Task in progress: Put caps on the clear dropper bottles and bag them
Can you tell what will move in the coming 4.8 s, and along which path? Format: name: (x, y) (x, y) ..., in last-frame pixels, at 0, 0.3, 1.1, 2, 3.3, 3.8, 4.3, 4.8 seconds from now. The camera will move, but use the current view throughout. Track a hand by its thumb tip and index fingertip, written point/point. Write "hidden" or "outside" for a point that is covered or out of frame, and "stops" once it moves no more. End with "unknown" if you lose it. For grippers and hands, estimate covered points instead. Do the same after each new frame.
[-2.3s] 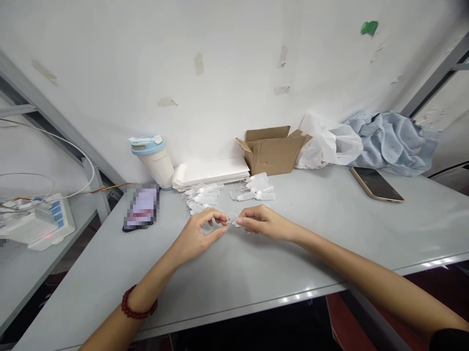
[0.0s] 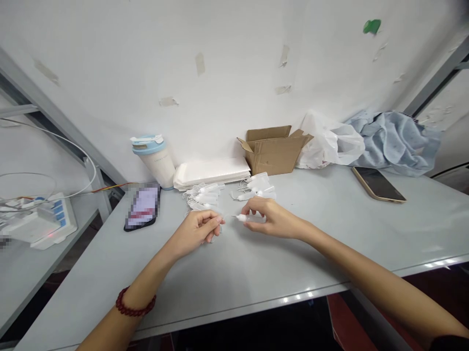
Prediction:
clear dropper bottle with white cap: (248, 218) (247, 221) (247, 223) (246, 228) (242, 227) (245, 221) (243, 228) (219, 210)
left hand: (224, 218)/(223, 230) (229, 220)/(226, 234) (227, 219)/(228, 231) (229, 227)/(228, 238) (230, 230)/(231, 237) (230, 225)/(230, 231) (230, 231)/(233, 238) (203, 211)/(203, 221)
right hand: (246, 224)/(244, 220) (244, 228)/(243, 221) (244, 230)/(243, 225) (244, 232)/(243, 232) (241, 230)/(248, 233) (242, 223)/(245, 222) (241, 230)/(242, 232) (245, 216)/(245, 211)

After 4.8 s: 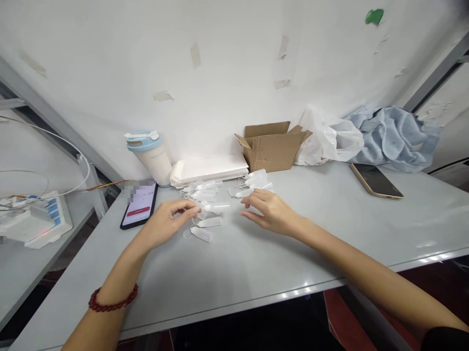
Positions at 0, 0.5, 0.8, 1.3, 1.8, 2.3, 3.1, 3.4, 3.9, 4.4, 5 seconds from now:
clear dropper bottle with white cap: (216, 207) (210, 217) (210, 217) (210, 217) (210, 217) hidden hidden hidden hidden hidden hidden
clear dropper bottle with white cap: (243, 193) (243, 193) (244, 195) (246, 203) (241, 205) (239, 211) (238, 214) (238, 215) (238, 219) stops
left hand: (200, 208)/(200, 219) (197, 214)/(184, 229) (189, 207)/(182, 222) (192, 198)/(189, 210) (208, 205)/(209, 203) (216, 213)/(217, 217) (219, 215)/(220, 224) (220, 216)/(221, 224) (227, 222)/(226, 230) stops
right hand: (242, 213)/(243, 208) (254, 200)/(243, 194) (252, 202)/(240, 196) (249, 205)/(241, 200) (241, 210)/(236, 205) (239, 216)/(233, 212) (240, 211)/(232, 214) (239, 211)/(232, 217) (237, 216)/(235, 226) stops

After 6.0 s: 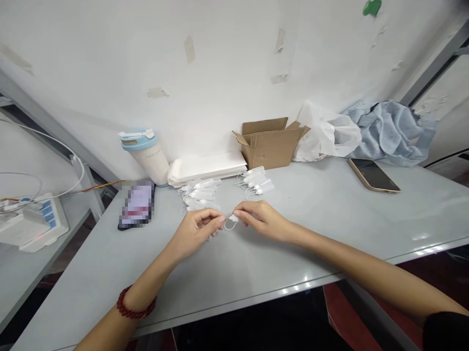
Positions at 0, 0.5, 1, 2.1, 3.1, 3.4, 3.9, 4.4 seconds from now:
clear dropper bottle with white cap: (238, 217) (238, 226) (211, 204) (209, 215) hidden hidden hidden hidden
clear dropper bottle with white cap: (265, 188) (265, 188) (265, 188) (266, 193) (245, 215) stops
left hand: (225, 218)/(225, 227) (227, 227)/(228, 237) (193, 201)/(193, 209) (190, 197)/(187, 209) (224, 218)/(225, 224) (224, 216)/(227, 225) stops
right hand: (236, 213)/(234, 221) (234, 225)/(232, 229) (243, 207)/(237, 192) (266, 196)/(263, 196) (240, 219)/(240, 218) (239, 224)/(238, 222) stops

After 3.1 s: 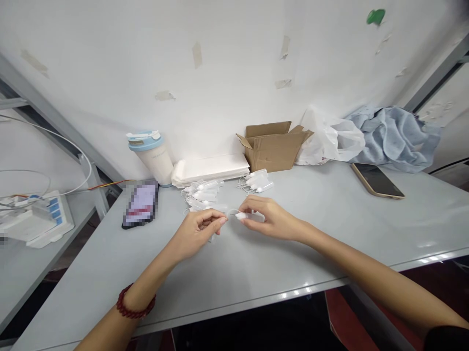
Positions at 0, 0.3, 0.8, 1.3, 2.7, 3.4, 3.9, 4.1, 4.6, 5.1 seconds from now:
clear dropper bottle with white cap: (248, 216) (246, 220) (246, 221) (246, 220) (246, 223) (246, 229) (245, 222) (246, 216) (242, 221) (208, 199)
left hand: (227, 220)/(228, 225) (226, 217)/(230, 226) (227, 216)/(231, 224) (227, 216)/(232, 224) (228, 221)/(225, 235) (231, 228)/(229, 240) (226, 219)/(223, 234) (219, 213)/(224, 221) (227, 222)/(226, 229) (193, 199)/(194, 202)
right hand: (242, 221)/(242, 220) (241, 225)/(241, 224) (242, 226)/(242, 225) (242, 225)/(242, 224) (242, 227)/(240, 227) (240, 233)/(237, 232) (237, 229)/(236, 222) (239, 222)/(237, 219) (236, 230)/(235, 223) (260, 192)/(253, 191)

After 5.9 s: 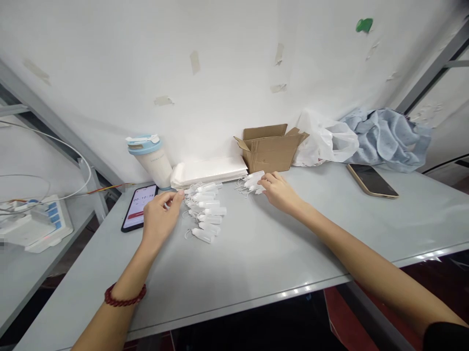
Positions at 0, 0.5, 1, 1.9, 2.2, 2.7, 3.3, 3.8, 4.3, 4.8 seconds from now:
clear dropper bottle with white cap: (255, 176) (255, 176) (255, 176) (238, 198) (235, 202) (235, 203) (234, 208) (235, 211) (234, 212) (235, 205)
left hand: (182, 194)/(185, 201) (187, 196)/(189, 204) (192, 198)/(193, 207) (215, 213)/(217, 216) (216, 211)/(218, 217) (215, 210)/(217, 217) (216, 212)/(218, 218) stops
right hand: (267, 189)/(259, 186) (262, 188)/(254, 182) (263, 184)/(255, 180) (248, 197)/(243, 192) (246, 201)/(241, 196) (247, 202)/(241, 197) (246, 208)/(240, 206) (247, 210)/(240, 209) (245, 210)/(239, 209) (246, 204)/(241, 203)

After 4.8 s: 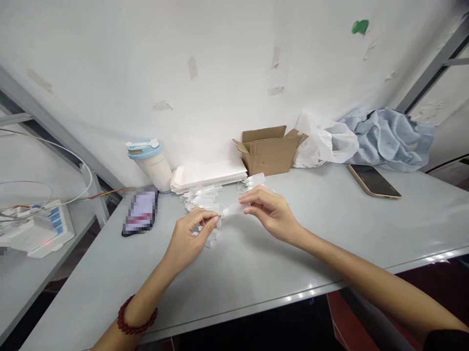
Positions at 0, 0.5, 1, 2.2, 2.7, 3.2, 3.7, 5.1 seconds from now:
clear dropper bottle with white cap: (234, 209) (233, 216) (213, 208) (215, 214) (215, 214) hidden hidden hidden
clear dropper bottle with white cap: hidden (256, 178) (256, 178) (255, 179) (247, 188) (240, 206) (240, 206) (236, 213)
left hand: (217, 219)/(220, 224) (217, 223)/(218, 232) (199, 207)/(201, 210) (185, 200)/(186, 196) (208, 211)/(211, 205) (219, 221)/(223, 223) (221, 221)/(222, 227) (221, 217)/(220, 228)
right hand: (245, 208)/(240, 206) (245, 213)/(239, 213) (243, 206)/(241, 193) (261, 189)/(252, 184) (252, 189)/(248, 185) (245, 197)/(246, 208) (246, 196)/(247, 207) (242, 204)/(243, 211)

